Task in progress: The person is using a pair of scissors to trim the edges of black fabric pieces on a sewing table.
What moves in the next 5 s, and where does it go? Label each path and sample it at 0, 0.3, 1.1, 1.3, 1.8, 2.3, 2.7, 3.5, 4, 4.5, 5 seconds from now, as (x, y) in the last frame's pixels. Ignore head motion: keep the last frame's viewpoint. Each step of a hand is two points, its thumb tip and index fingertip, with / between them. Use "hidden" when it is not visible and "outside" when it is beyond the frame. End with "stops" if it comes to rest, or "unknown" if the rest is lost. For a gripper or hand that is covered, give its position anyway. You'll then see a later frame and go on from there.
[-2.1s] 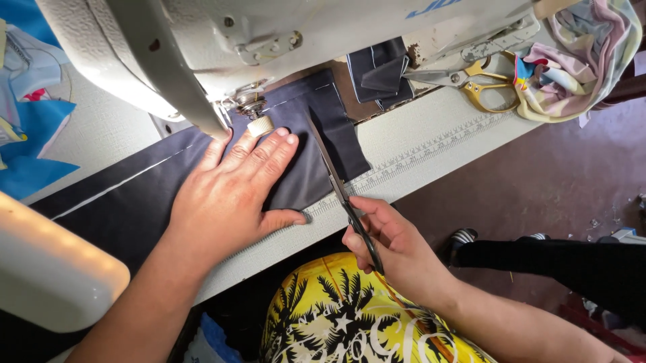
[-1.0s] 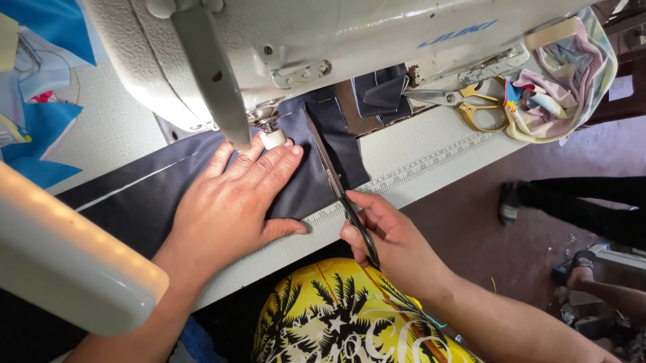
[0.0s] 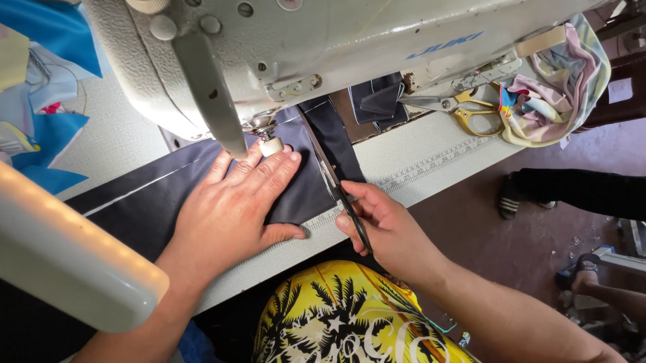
black-handled scissors: (334, 183) (334, 183) (407, 170) (451, 180) (450, 182) (436, 204) (413, 210) (406, 212) (408, 222) (407, 233) (401, 237)
long black fabric with white line: (156, 214) (156, 214) (156, 214) (156, 214) (156, 214) (129, 259) (136, 254) (163, 239) (161, 233) (161, 228) (161, 228)
cut black fabric strip: (336, 144) (336, 144) (336, 144) (344, 148) (377, 93) (371, 98) stops
left hand: (307, 239)/(295, 156) (307, 240)/(295, 157) (309, 215)/(297, 154) (324, 144)/(323, 101) (380, 80)/(358, 75) (244, 222)/(228, 188) (267, 223)/(243, 164) (292, 210)/(269, 151) (292, 212)/(268, 153) stops
right hand: (341, 219)/(339, 185) (340, 219)/(340, 185) (425, 221)/(409, 182) (462, 220)/(455, 186) (458, 227)/(453, 192) (448, 249)/(443, 210) (427, 256)/(421, 218) (423, 260)/(416, 221) (427, 271)/(420, 231) (426, 283)/(419, 243) (421, 284)/(411, 244)

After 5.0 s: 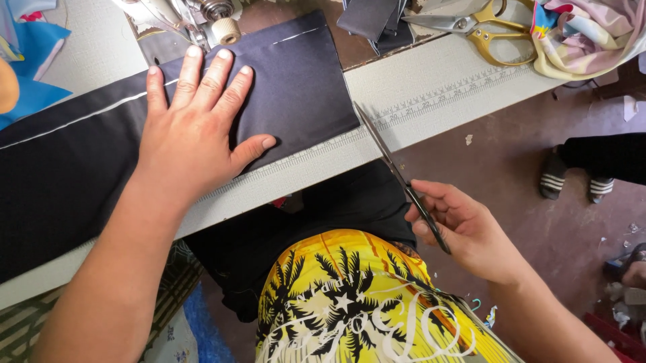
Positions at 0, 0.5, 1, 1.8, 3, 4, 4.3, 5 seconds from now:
black-handled scissors: (400, 177) (391, 196) (372, 212) (346, 189) (339, 169) (331, 156) (332, 153) (331, 137)
left hand: (274, 140)/(248, 70) (280, 146)/(265, 77) (281, 144)/(266, 75) (284, 145)/(267, 75) (282, 150)/(263, 73) (282, 150)/(260, 66) stops
right hand: (418, 227)/(411, 186) (411, 248)/(403, 206) (386, 258)/(376, 218) (353, 237)/(353, 197) (343, 216)/(347, 179) (330, 200)/(335, 165) (335, 202)/(340, 163) (332, 181)/(338, 146)

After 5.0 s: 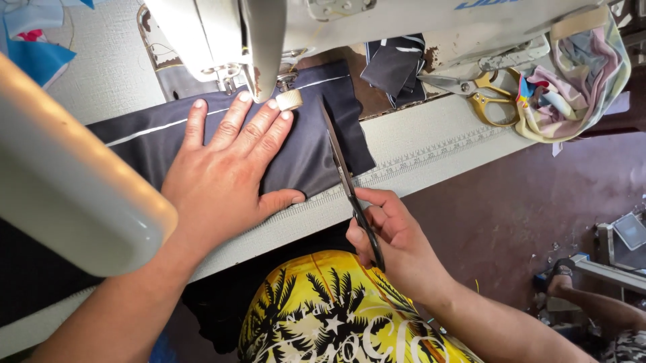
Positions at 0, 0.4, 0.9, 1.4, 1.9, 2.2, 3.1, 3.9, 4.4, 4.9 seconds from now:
black-handled scissors: (349, 187) (347, 185) (345, 173) (344, 171) (341, 159) (342, 158) (344, 146) (478, 164) (473, 176) (444, 188)
long black fabric with white line: (156, 171) (156, 171) (156, 171) (156, 171) (156, 171) (156, 171) (156, 171) (156, 171) (156, 171) (125, 203)
cut black fabric strip: (348, 116) (348, 116) (348, 116) (348, 116) (348, 116) (348, 116) (348, 116) (342, 118) (418, 72) (398, 81)
left hand: (304, 200)/(287, 113) (304, 199)/(287, 114) (306, 198)/(289, 111) (305, 199)/(287, 111) (304, 197)/(287, 111) (302, 198)/(287, 113) (305, 195)/(289, 109) (326, 105)/(320, 71) (414, 93)/(414, 55) (233, 207)/(203, 143)
right hand: (352, 231)/(353, 194) (349, 230)/(349, 192) (348, 214)/(348, 178) (348, 215)/(348, 176) (343, 202)/(344, 168) (344, 203)/(343, 164) (346, 182)/(347, 144) (484, 202)/(482, 167) (474, 220)/(475, 182) (452, 233)/(449, 193)

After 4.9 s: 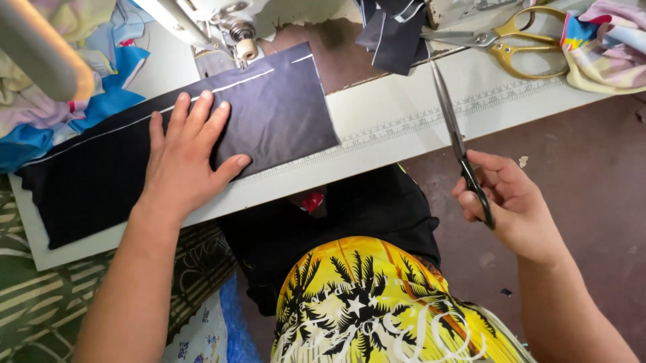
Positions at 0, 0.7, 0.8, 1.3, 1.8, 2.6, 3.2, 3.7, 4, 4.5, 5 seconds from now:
black-handled scissors: (460, 149) (422, 169) (416, 174) (390, 206) (346, 208) (336, 193) (334, 189) (328, 175) (329, 174) (321, 158) (321, 156)
long black fabric with white line: (177, 153) (191, 147) (189, 147) (175, 146) (153, 134) stops
left hand: (245, 158)/(225, 107) (261, 152)/(241, 97) (260, 152)/(241, 98) (262, 149)/(237, 92) stops
right hand: (468, 199)/(468, 157) (432, 216)/(431, 175) (428, 222)/(426, 180) (404, 259)/(399, 219) (349, 252)/(355, 221) (334, 236)/(342, 205) (331, 230)/(341, 199) (322, 216)/(334, 186) (326, 218)/(334, 186) (313, 197)/(327, 172) (313, 194)/(327, 169)

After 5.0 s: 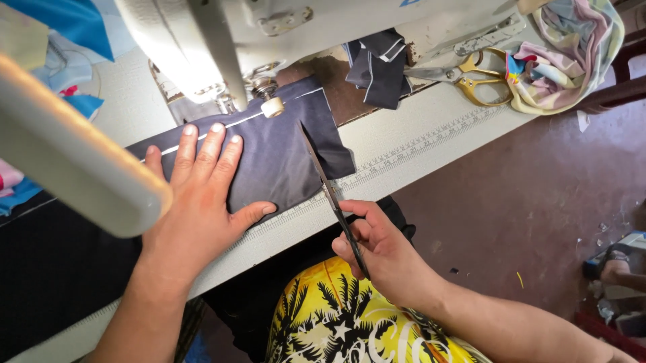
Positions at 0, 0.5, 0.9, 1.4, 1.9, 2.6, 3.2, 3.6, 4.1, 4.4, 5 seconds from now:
black-handled scissors: (332, 200) (330, 196) (326, 183) (326, 186) (322, 174) (320, 164) (320, 164) (318, 158) (319, 148) (399, 132) (448, 102)
cut black fabric strip: hidden hidden (324, 121) (324, 121) (324, 121) (324, 121) (324, 121) (324, 121) (324, 121) (324, 121) (322, 81)
left hand: (272, 207)/(234, 140) (274, 210)/(235, 140) (274, 209)/(235, 141) (274, 210)/(235, 140) (274, 209)/(235, 140) (272, 208)/(236, 142) (274, 208)/(235, 143) (272, 209)/(235, 142) (273, 210)/(236, 142) (272, 208)/(237, 141) (331, 124)/(320, 86)
right hand: (337, 242)/(336, 211) (334, 235)/(334, 205) (329, 227)/(329, 194) (331, 228)/(330, 195) (325, 212)/(326, 180) (323, 198)/(323, 170) (325, 199)/(323, 168) (318, 189)/(320, 161) (323, 174)/(320, 143) (417, 175)/(400, 139) (463, 151)/(465, 117)

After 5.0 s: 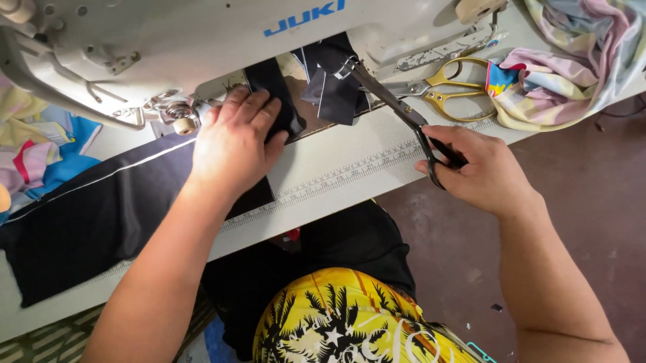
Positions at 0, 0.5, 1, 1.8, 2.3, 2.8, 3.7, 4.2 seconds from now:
cut black fabric strip: (339, 95) (339, 95) (328, 93) (273, 76) (273, 76) (272, 83) (272, 74) (332, 61)
cut black fabric strip: (274, 96) (263, 84) (263, 87) hidden hidden hidden hidden hidden
left hand: (284, 135)/(274, 101) (287, 117)/(289, 102) (329, 121)/(322, 125) (272, 118)/(251, 94) (306, 94)/(306, 91) (244, 91)/(232, 78) (273, 93)/(277, 80) (297, 65)/(294, 73)

